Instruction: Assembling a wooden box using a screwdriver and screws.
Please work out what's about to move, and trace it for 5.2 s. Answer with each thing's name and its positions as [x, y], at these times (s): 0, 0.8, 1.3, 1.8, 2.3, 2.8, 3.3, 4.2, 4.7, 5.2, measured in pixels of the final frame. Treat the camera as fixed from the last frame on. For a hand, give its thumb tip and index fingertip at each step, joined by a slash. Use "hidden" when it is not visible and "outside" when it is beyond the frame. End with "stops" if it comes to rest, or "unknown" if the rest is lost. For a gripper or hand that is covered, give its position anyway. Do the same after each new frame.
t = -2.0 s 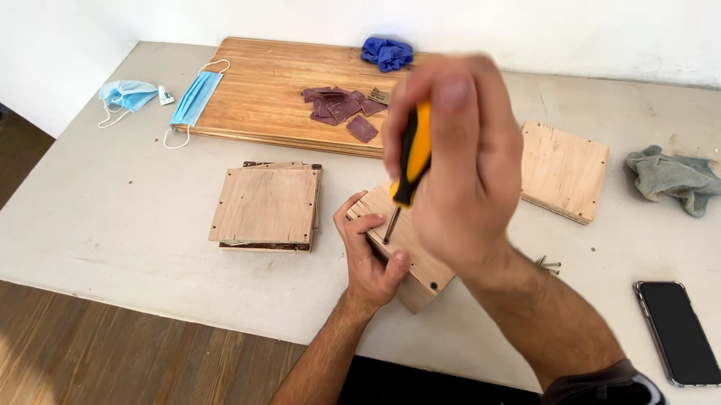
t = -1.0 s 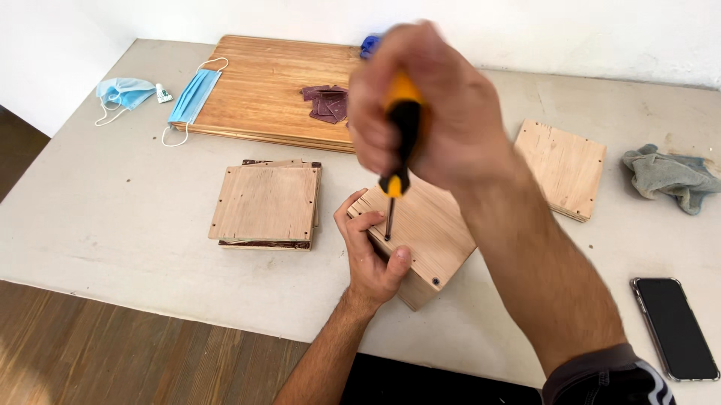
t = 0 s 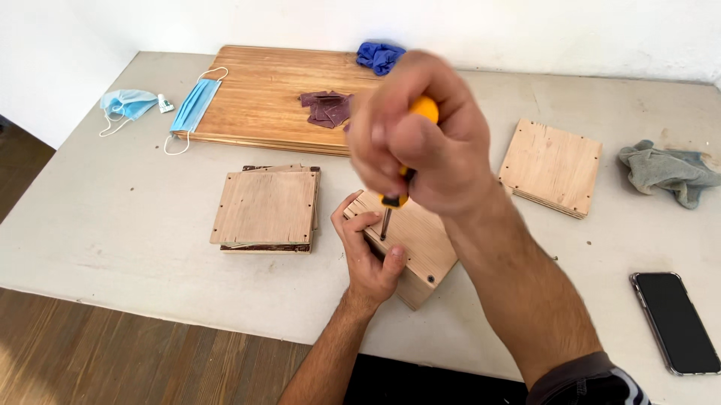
yellow and black screwdriver: [406, 169] [367, 129] [391, 134] [401, 142] [403, 148] [390, 173] [388, 156] [395, 146] [410, 138] [412, 133]
left hand: [398, 247]/[376, 217] [398, 247]/[375, 217] [396, 248]/[376, 218] [396, 246]/[378, 216] [397, 247]/[378, 217] [398, 247]/[377, 213] [397, 248]/[377, 217] [390, 234]/[385, 234] [396, 231]/[382, 235] [356, 251]/[360, 246]
right hand: [403, 131]/[390, 133] [310, 111]/[352, 80] [347, 176]/[364, 67] [345, 147]/[382, 91] [374, 154]/[377, 76] [412, 179]/[366, 112] [395, 148]/[362, 101] [408, 126]/[388, 65] [370, 145]/[392, 65] [421, 107]/[406, 42]

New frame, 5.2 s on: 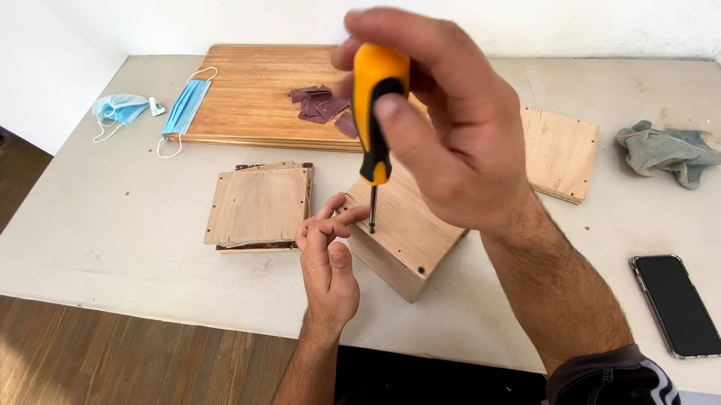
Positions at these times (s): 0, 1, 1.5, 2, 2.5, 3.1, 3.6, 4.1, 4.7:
yellow and black screwdriver: [377, 124] [382, 119] [367, 117] [359, 117] [362, 115] [403, 95] [673, 136] outside [686, 117]
left hand: [339, 246]/[346, 240] [374, 230]/[384, 221] [377, 231]/[377, 227] [380, 227]/[368, 238] [380, 227]/[384, 220] [388, 225]/[355, 242] [418, 184]/[423, 167] [403, 118]/[401, 120] [427, 157]/[429, 153]
right hand: [386, 96]/[361, 28] [378, 101]/[355, 27] [317, 142]/[345, 36] [321, 137]/[327, 21] [332, 125]/[332, 18] [424, 44]/outside outside outside outside/[720, 75]

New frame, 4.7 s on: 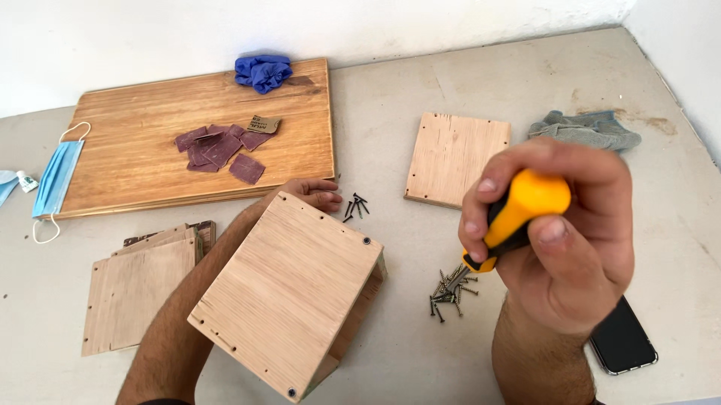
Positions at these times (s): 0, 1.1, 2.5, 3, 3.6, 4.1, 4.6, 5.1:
yellow and black screwdriver: [513, 223] [337, 187] [308, 209] [329, 194] [321, 185] [300, 190] [307, 188] [306, 187]
small dark screw: [367, 241] [368, 237] hidden [335, 292] stops
left hand: [331, 198]/[337, 188] [365, 250]/[372, 249] [372, 249]/[375, 243] [383, 244]/[370, 233] [382, 242]/[356, 237] [376, 243]/[356, 238] [373, 236]/[369, 235] [374, 237]/[374, 239]
right hand: [548, 219]/[541, 167] [316, 148]/[314, 84] [275, 193]/[287, 124] [298, 154]/[305, 70] [289, 162]/[268, 76] [272, 172]/[250, 99] [281, 176]/[249, 89] [277, 176]/[253, 79]

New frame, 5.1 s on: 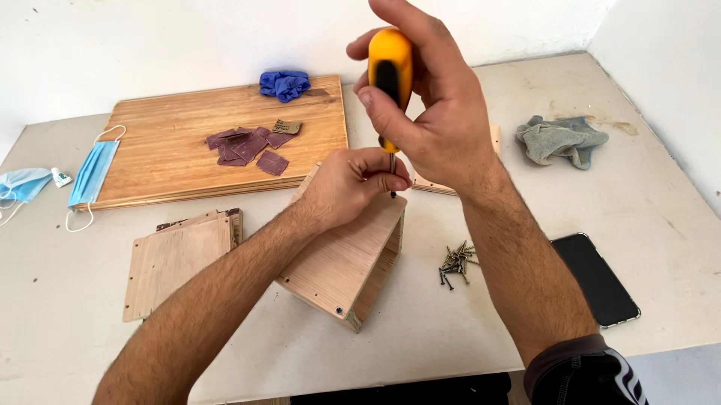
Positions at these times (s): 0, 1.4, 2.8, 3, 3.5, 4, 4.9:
yellow and black screwdriver: [390, 90] [399, 86] [491, 135] [484, 141] [499, 137] [496, 129] [377, 210]
left hand: [405, 181]/[405, 182] [410, 191]/[391, 186] [411, 190]/[380, 187] [414, 184]/[381, 190] [338, 132]/[329, 146] [344, 188]/[350, 183] [351, 311]/[368, 276]
right hand: [367, 89]/[378, 11] [362, 91]/[391, 28] [482, 127]/[499, 85] [472, 133]/[485, 94] [488, 130]/[497, 94] [486, 127]/[490, 91] [368, 217]/[384, 148]

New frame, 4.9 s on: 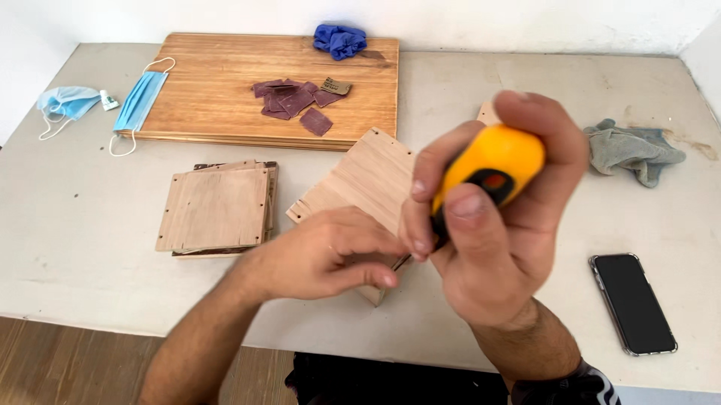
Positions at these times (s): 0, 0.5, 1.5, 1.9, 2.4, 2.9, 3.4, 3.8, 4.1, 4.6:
yellow and black screwdriver: [479, 186] [378, 213] [388, 236] [381, 238] [361, 236] [382, 224] [402, 232] [383, 230] [372, 227] [360, 231]
left hand: [393, 288]/[416, 256] [381, 285]/[383, 284] [379, 281]/[386, 283] [378, 285]/[373, 275] [385, 283]/[381, 287] [389, 283]/[386, 269] [387, 281]/[404, 268] [391, 283]/[384, 277] [390, 289]/[382, 279] [390, 288]/[394, 276]
right hand: [469, 191]/[504, 114] [345, 259]/[383, 149] [374, 274]/[388, 188] [346, 308]/[343, 200] [320, 276]/[335, 164] [353, 244]/[381, 177] [373, 249]/[381, 152] [388, 249]/[393, 154] [329, 299]/[354, 165] [378, 250]/[362, 145]

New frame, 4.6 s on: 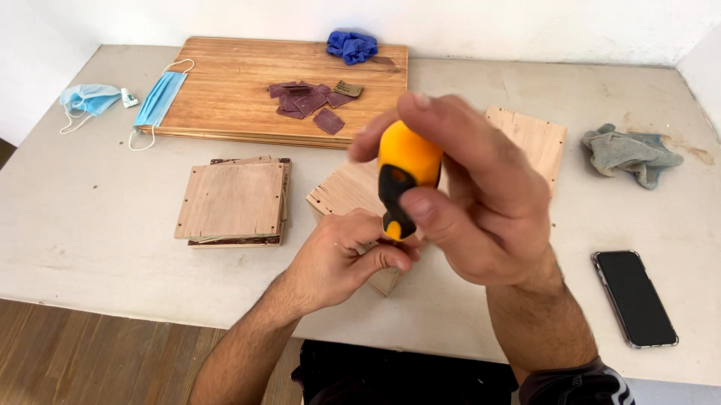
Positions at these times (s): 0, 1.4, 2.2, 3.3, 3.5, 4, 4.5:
yellow and black screwdriver: [406, 178] [453, 192] [449, 174] [455, 169] [452, 166] [462, 169] [453, 169]
right hand: [418, 197]/[412, 102] [466, 210]/[469, 136] [498, 175]/[467, 119] [429, 208]/[468, 108] [494, 165]/[477, 100] [432, 213]/[481, 113] [492, 176]/[476, 102]

